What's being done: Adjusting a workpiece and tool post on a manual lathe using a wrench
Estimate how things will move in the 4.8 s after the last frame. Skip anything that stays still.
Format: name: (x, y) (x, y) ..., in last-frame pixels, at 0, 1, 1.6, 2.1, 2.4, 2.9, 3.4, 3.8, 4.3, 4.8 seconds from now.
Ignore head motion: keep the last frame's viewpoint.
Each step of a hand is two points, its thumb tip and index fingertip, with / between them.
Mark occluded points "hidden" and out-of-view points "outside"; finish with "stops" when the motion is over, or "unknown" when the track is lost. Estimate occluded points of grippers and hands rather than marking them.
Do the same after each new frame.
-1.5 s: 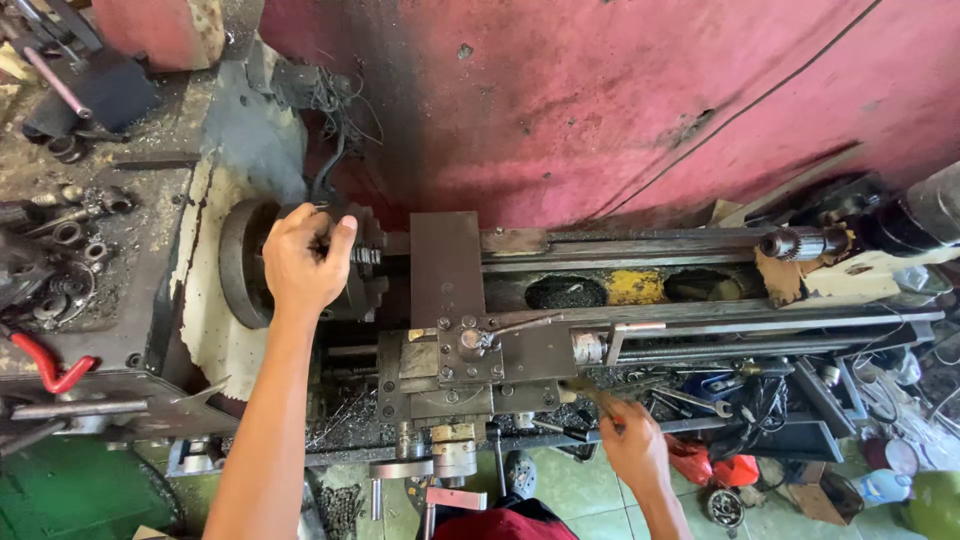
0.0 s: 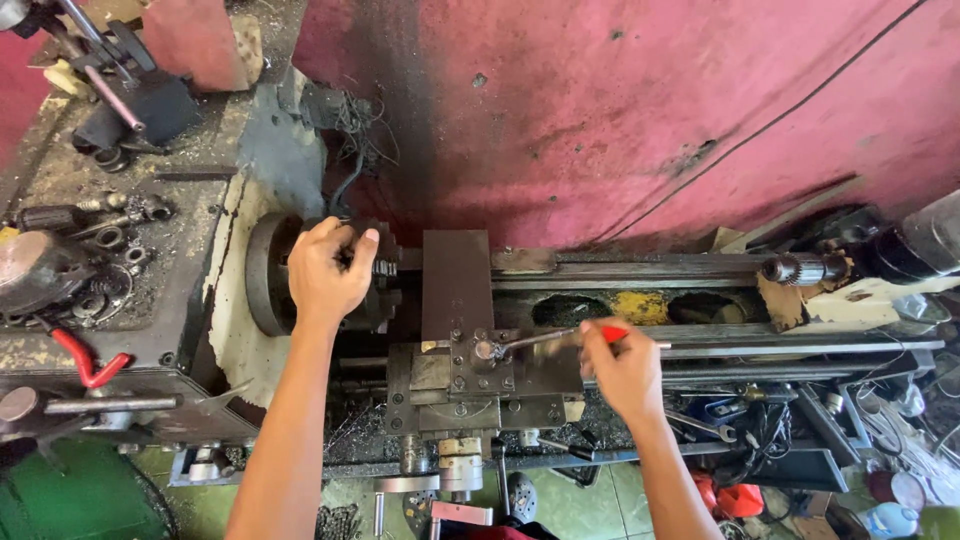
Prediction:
paintbrush with red-tipped wooden handle: (588, 336) (584, 343) (627, 320) (608, 358) (618, 341) (619, 327) (619, 331) (610, 351) (624, 320) (606, 338)
right hand: (587, 328)/(579, 334) (596, 333)/(584, 342) (636, 317)/(631, 321) (617, 346)/(608, 358) (627, 327)/(615, 340) (626, 323)/(622, 327) (631, 322)/(624, 329) (619, 339)/(616, 341) (634, 318)/(633, 319) (616, 330)/(613, 329)

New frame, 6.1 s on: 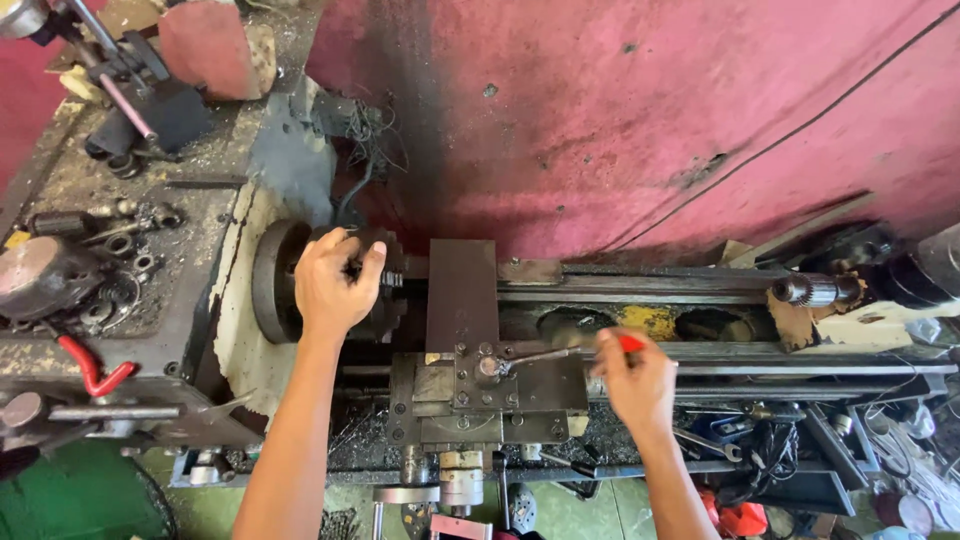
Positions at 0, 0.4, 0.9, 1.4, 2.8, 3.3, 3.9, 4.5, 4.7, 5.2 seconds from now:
paintbrush with red-tipped wooden handle: (597, 339) (598, 343) (583, 366) (582, 351) (608, 372) (623, 357) (619, 351) (611, 372) (623, 352) (605, 375)
right hand: (608, 336)/(602, 342) (615, 339)/(604, 345) (600, 359)/(587, 358) (584, 336)/(578, 351) (616, 362)/(611, 368) (636, 353)/(631, 360) (627, 347)/(624, 344) (619, 353)/(617, 377) (636, 335)/(628, 349) (616, 346)/(624, 368)

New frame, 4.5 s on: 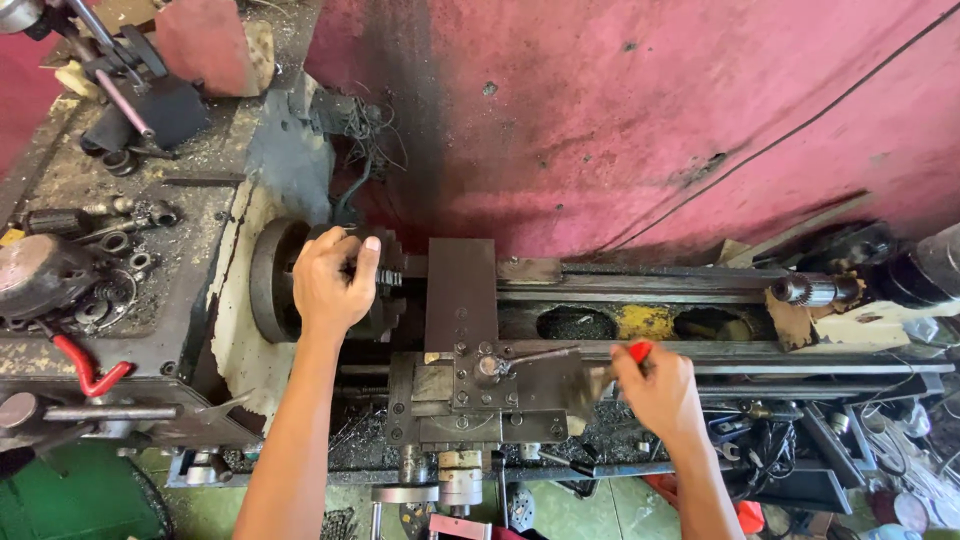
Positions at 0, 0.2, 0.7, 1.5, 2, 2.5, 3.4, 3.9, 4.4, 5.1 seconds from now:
paintbrush with red-tipped wooden handle: (610, 372) (622, 351) (604, 374) (595, 368) (618, 345) (500, 449) (531, 463) (537, 453) (564, 440) (555, 460)
right hand: (618, 353)/(617, 377) (635, 335)/(627, 348) (615, 345)/(623, 367) (598, 354)/(597, 357) (627, 349)/(626, 340) (512, 466)/(500, 446) (525, 477)/(518, 452) (537, 472)/(532, 445) (564, 461)/(560, 437) (551, 473)/(545, 450)

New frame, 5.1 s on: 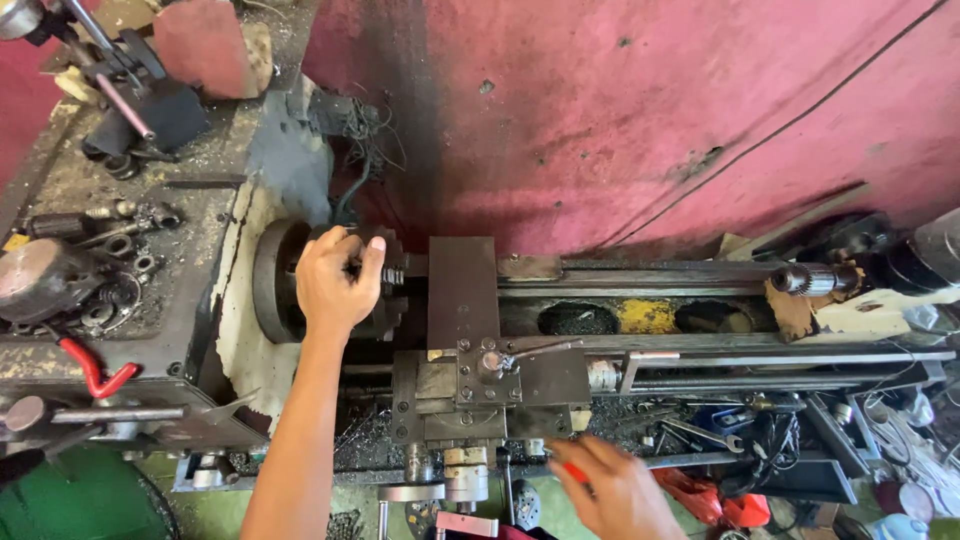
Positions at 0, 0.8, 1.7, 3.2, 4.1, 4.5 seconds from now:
paintbrush with red-tipped wooden handle: (558, 455) (496, 443) (514, 444) (513, 445) (536, 467) (491, 442)
right hand: (554, 468)/(548, 445) (508, 471)/(495, 440) (522, 463)/(520, 443) (529, 473)/(516, 442) (539, 498)/(540, 490) (513, 471)/(494, 438)

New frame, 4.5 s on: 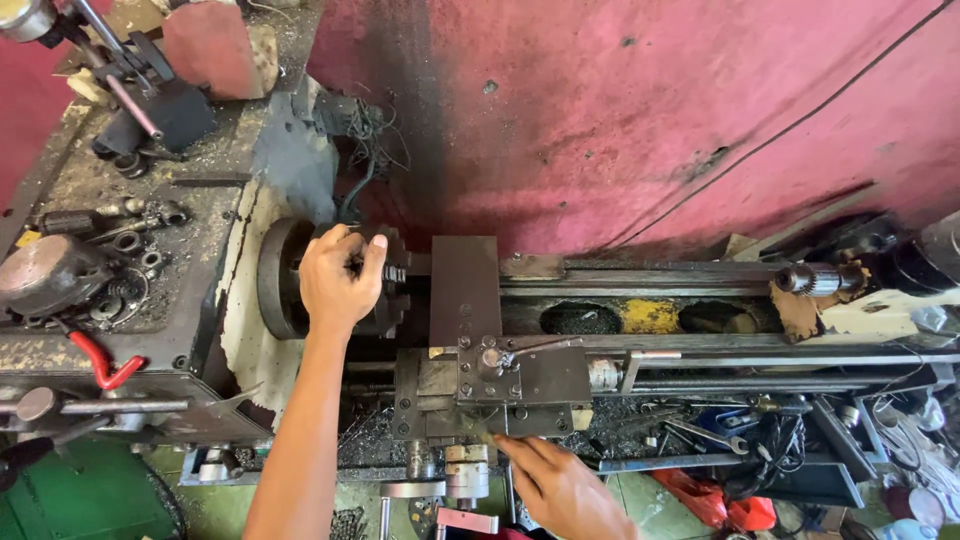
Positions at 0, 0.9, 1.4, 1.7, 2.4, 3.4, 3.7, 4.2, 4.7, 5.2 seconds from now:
paintbrush with red-tipped wooden handle: (492, 440) (564, 453) (560, 453) (566, 446) (609, 461) (670, 438) (596, 402) (626, 346) (615, 343) (627, 331)
right hand: (514, 468)/(495, 435) (590, 482)/(565, 449) (575, 484)/(564, 454) (577, 474)/(574, 445) (625, 490)/(621, 471) (672, 454)/(688, 436) (604, 409)/(599, 395) (638, 347)/(637, 341) (620, 345)/(616, 332) (628, 338)/(627, 325)

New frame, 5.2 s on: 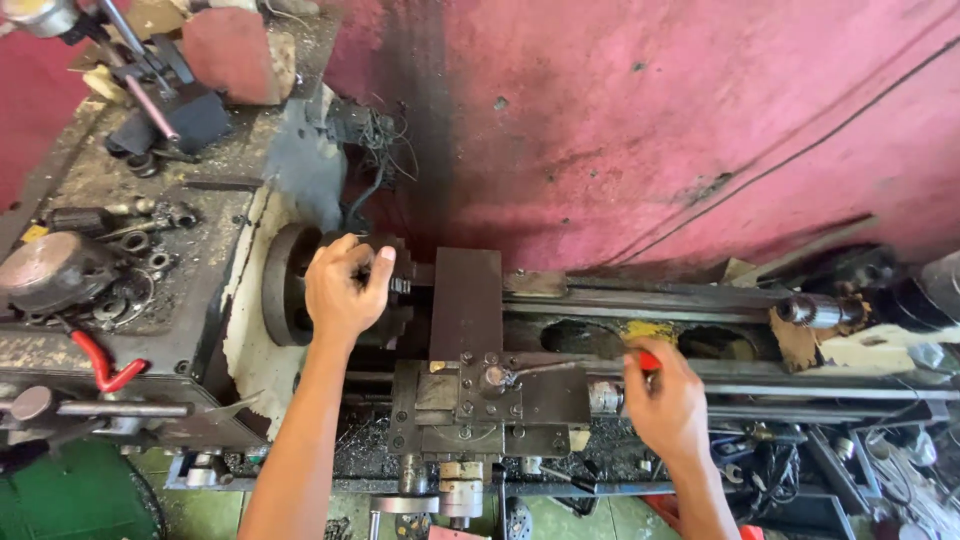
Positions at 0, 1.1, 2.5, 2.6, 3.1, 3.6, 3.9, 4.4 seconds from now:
paintbrush with red-tipped wooden handle: (630, 353) (589, 250) (565, 233) (551, 233) (537, 249) (536, 272) (529, 275) (545, 276)
left hand: (387, 250)/(362, 281) (405, 256)/(379, 278) (394, 252)/(380, 269) stops
right hand: (631, 360)/(630, 346) (590, 243)/(600, 255) (559, 236)/(569, 237) (558, 229)/(560, 230) (544, 228)/(547, 239) (536, 244)/(545, 255) (527, 268)/(539, 275) (546, 273)/(558, 275)

